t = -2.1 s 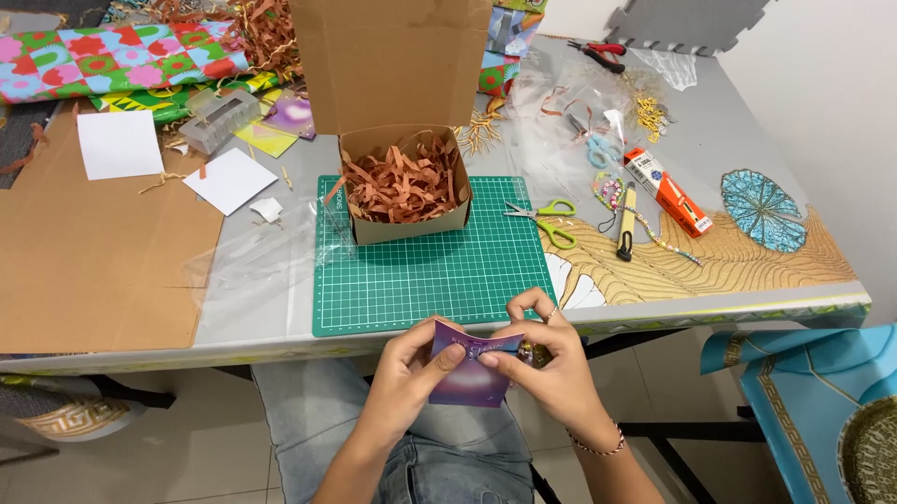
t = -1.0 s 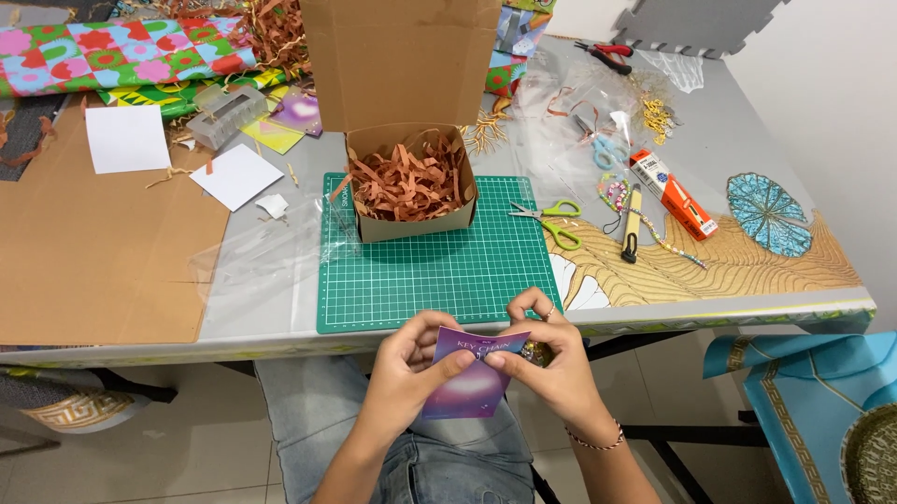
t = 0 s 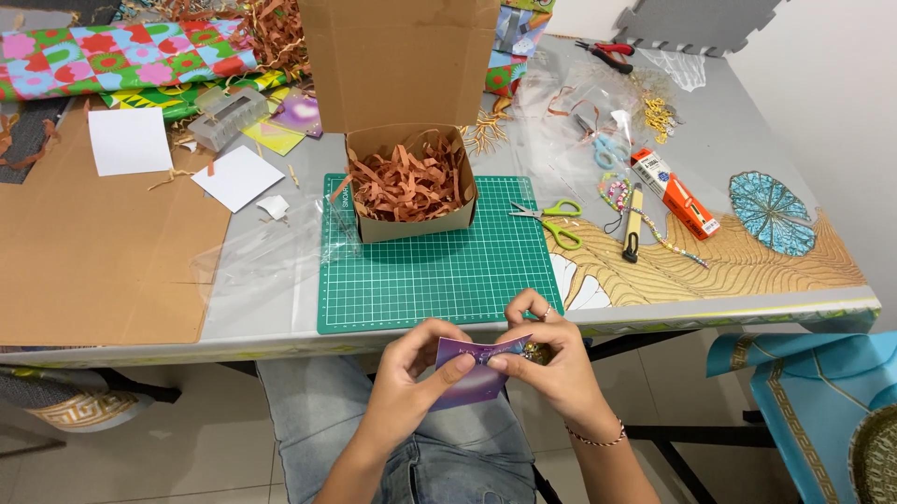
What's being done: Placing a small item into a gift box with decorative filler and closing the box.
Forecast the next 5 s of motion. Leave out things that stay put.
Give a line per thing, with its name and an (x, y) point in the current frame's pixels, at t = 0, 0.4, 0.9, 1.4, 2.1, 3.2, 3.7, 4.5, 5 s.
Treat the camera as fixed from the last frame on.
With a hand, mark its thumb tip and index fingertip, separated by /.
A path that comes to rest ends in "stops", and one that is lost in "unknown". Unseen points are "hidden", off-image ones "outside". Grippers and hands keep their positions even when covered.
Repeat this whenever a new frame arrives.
purple card with beaded keychain: (474, 371) (477, 365) (480, 337) (480, 332) (437, 368) (436, 350) (456, 333) (397, 209) (414, 204)
left hand: (472, 357)/(468, 350) (477, 357)/(456, 323) (476, 341)/(460, 335) (461, 327)/(459, 335) (418, 313)/(418, 319) (421, 299)/(419, 316) (343, 272)/(305, 233) (321, 281)/(292, 212) (347, 295)/(317, 219)
right hand: (491, 358)/(494, 357) (490, 353)/(495, 349) (485, 334)/(493, 335) (479, 333)/(487, 339) (468, 349)/(476, 311) (432, 325)/(429, 309) (457, 302)/(457, 300) (461, 192)/(468, 202) (420, 152)/(419, 140)

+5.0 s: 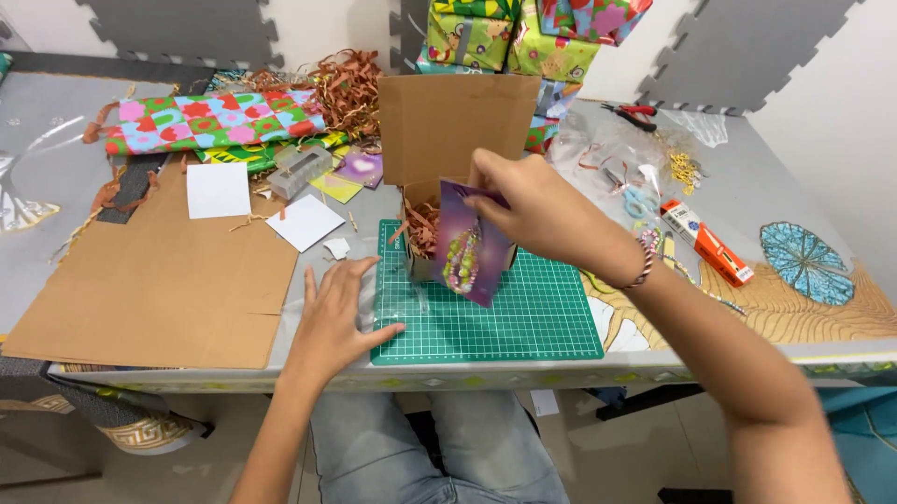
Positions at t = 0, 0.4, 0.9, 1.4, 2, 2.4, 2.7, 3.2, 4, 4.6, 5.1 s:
purple card with beaded keychain: (472, 245) (487, 250) (464, 272) (461, 268) (467, 274) (473, 276) (482, 278) (479, 296) (486, 299) (476, 342) (483, 347)
clear plastic sleeve: (357, 294) (365, 296) (352, 306) (372, 353) (367, 368) (373, 376) (383, 375) (390, 388) (376, 364) stops
left hand: (401, 328)/(379, 258) (394, 292)/(389, 283) (402, 298)/(397, 299) (429, 325)/(423, 327) (445, 334)/(436, 337) (449, 343)/(440, 344) (458, 352)/(456, 348) (455, 347)/(448, 344) (435, 349)/(433, 345) (440, 353)/(420, 306) (436, 359)/(415, 331)
right hand: (479, 201)/(479, 191) (499, 195)/(464, 178) (488, 215)/(460, 191) (492, 222)/(470, 193) (503, 233)/(487, 206) (507, 238)/(491, 211) (511, 246)/(496, 220) (515, 265)/(499, 239) (542, 291)/(535, 266) (528, 329)/(518, 306) (532, 326)/(519, 305)

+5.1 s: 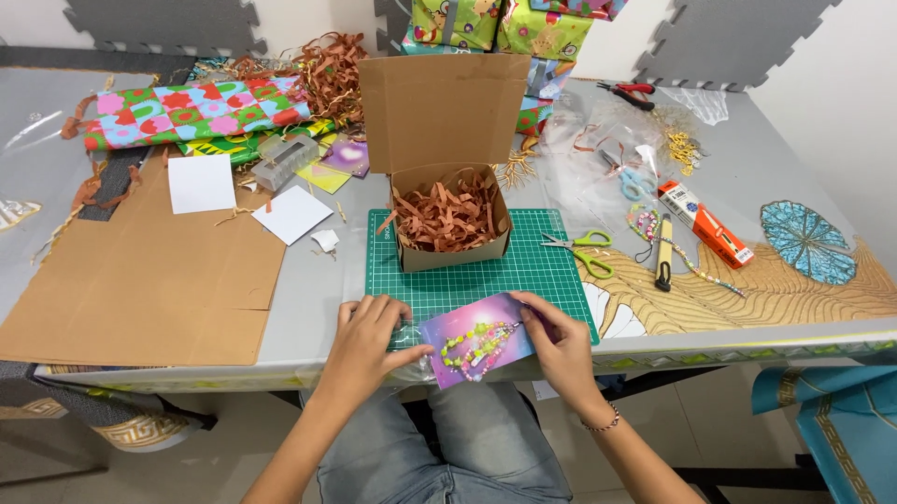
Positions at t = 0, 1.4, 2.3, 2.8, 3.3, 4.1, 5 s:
purple card with beaded keychain: (476, 339) (469, 313) (465, 321) (509, 327) (544, 326) (546, 341) (538, 343)
clear plastic sleeve: (371, 358) (370, 348) (368, 361) (347, 374) (417, 325) (401, 311) (400, 317)
left hand: (429, 352)/(408, 323) (426, 370)/(415, 297) (392, 334)/(397, 302) (367, 320)/(378, 308) (418, 305)/(488, 285) (452, 357)/(452, 337) (445, 360)/(451, 329)
right hand: (526, 316)/(513, 295) (508, 286)/(493, 266) (511, 293)/(499, 270) (559, 295)/(554, 264) (596, 293)/(591, 260) (598, 316)/(593, 290) (590, 315)/(581, 289)

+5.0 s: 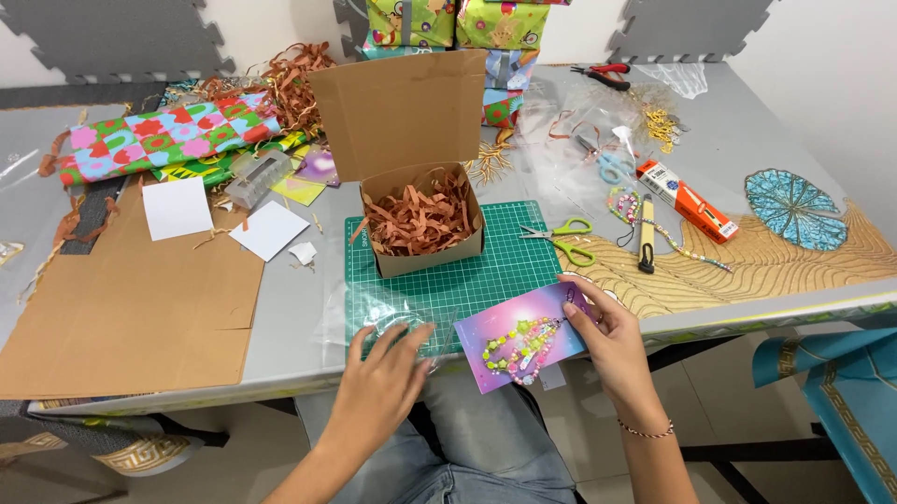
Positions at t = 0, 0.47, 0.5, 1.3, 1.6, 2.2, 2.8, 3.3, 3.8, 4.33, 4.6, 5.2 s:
purple card with beaded keychain: (519, 336) (488, 333) (486, 333) (475, 313) (472, 313) (473, 312) (474, 306) (458, 311) (465, 307) (466, 308) (456, 313) (445, 320)
clear plastic sleeve: (378, 322) (368, 330) (368, 330) (362, 334) (362, 331) (364, 327) (365, 319) (357, 340) (366, 316) (367, 317) (360, 325) (348, 343)
left hand: (428, 362)/(430, 330) (428, 348)/(412, 338) (428, 348)/(411, 341) (417, 346)/(418, 341) (417, 344)/(418, 331) (422, 347)/(420, 325) (422, 345)/(431, 324) (426, 349)/(429, 329) (414, 341)/(418, 326) (425, 344)/(427, 324) (395, 328)/(397, 307) (412, 364)/(403, 288)
right hand: (566, 304)/(558, 278) (534, 307)/(522, 283) (532, 306)/(520, 283) (522, 297)/(512, 270) (519, 298)/(511, 270) (521, 299)/(511, 272) (525, 297)/(515, 269) (508, 303)/(498, 277) (519, 305)/(509, 278) (515, 304)/(507, 277) (507, 307)/(496, 281) (495, 310)/(480, 287)

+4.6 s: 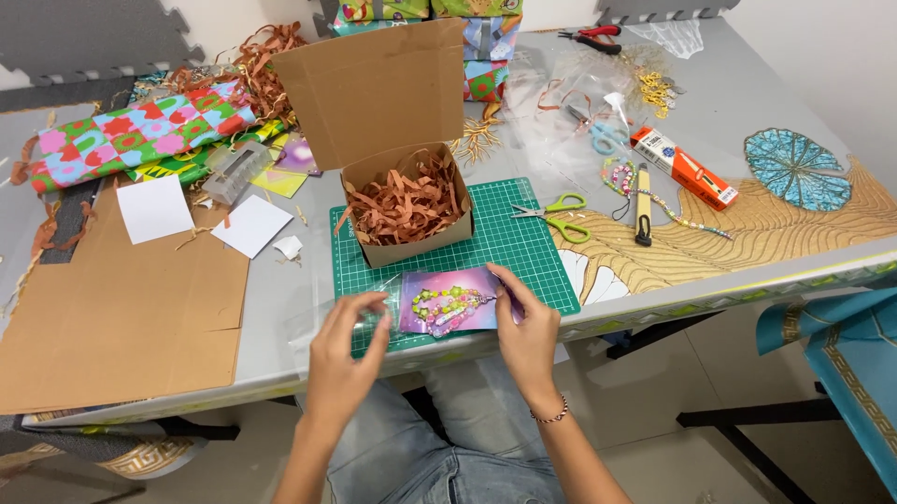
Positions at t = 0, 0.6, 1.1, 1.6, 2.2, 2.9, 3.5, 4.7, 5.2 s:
purple card with beaded keychain: (450, 301) (439, 309) (433, 311) (434, 315) (439, 315) (446, 333) (444, 354) (443, 330) (446, 319)
clear plastic sleeve: (350, 321) (340, 338) (340, 361) (342, 365) (344, 372) (356, 400) (365, 428) (368, 401) (364, 371)
left hand: (386, 321)/(388, 300) (408, 355)/(393, 279) (375, 301)/(372, 270) (378, 298)/(383, 295) (385, 314)/(390, 301) (396, 330)/(408, 319) (409, 347)/(422, 315) (435, 372)/(426, 293) (442, 391)/(417, 281)
right hand: (502, 292)/(489, 266) (490, 296)/(472, 273) (483, 295)/(465, 274) (482, 294)/(464, 278) (489, 289)/(474, 275) (496, 293)/(478, 282) (483, 304)/(461, 297) (494, 290)/(471, 276) (493, 285)/(475, 266)

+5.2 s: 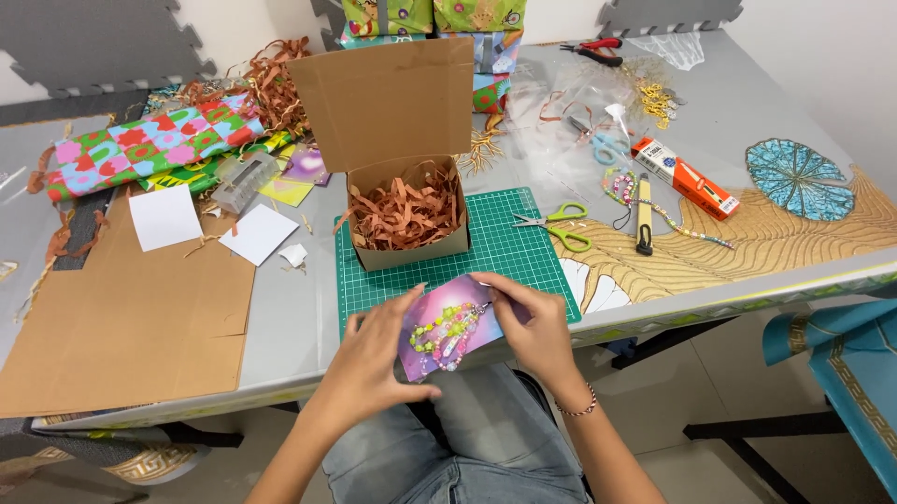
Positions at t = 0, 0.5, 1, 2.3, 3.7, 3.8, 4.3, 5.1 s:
purple card with beaded keychain: (448, 328) (445, 331) (447, 314) (429, 314) (432, 316) (428, 321) (417, 319) (401, 326)
clear plastic sleeve: (367, 378) (365, 380) (368, 374) (359, 388) (332, 366) (331, 369) (315, 350) (308, 343)
left hand: (444, 399)/(420, 289) (439, 376)/(419, 291) (440, 362)/(411, 277) (406, 326)/(409, 315) (416, 373)/(385, 283) (411, 373)/(388, 282) (411, 383)/(391, 300) (379, 373)/(376, 281)
right hand: (494, 294)/(477, 275) (491, 305)/(472, 285) (478, 290)/(486, 256) (431, 340)/(424, 333) (471, 286)/(471, 278) (469, 298)/(464, 293) (458, 311)/(452, 293) (450, 325)/(447, 305)

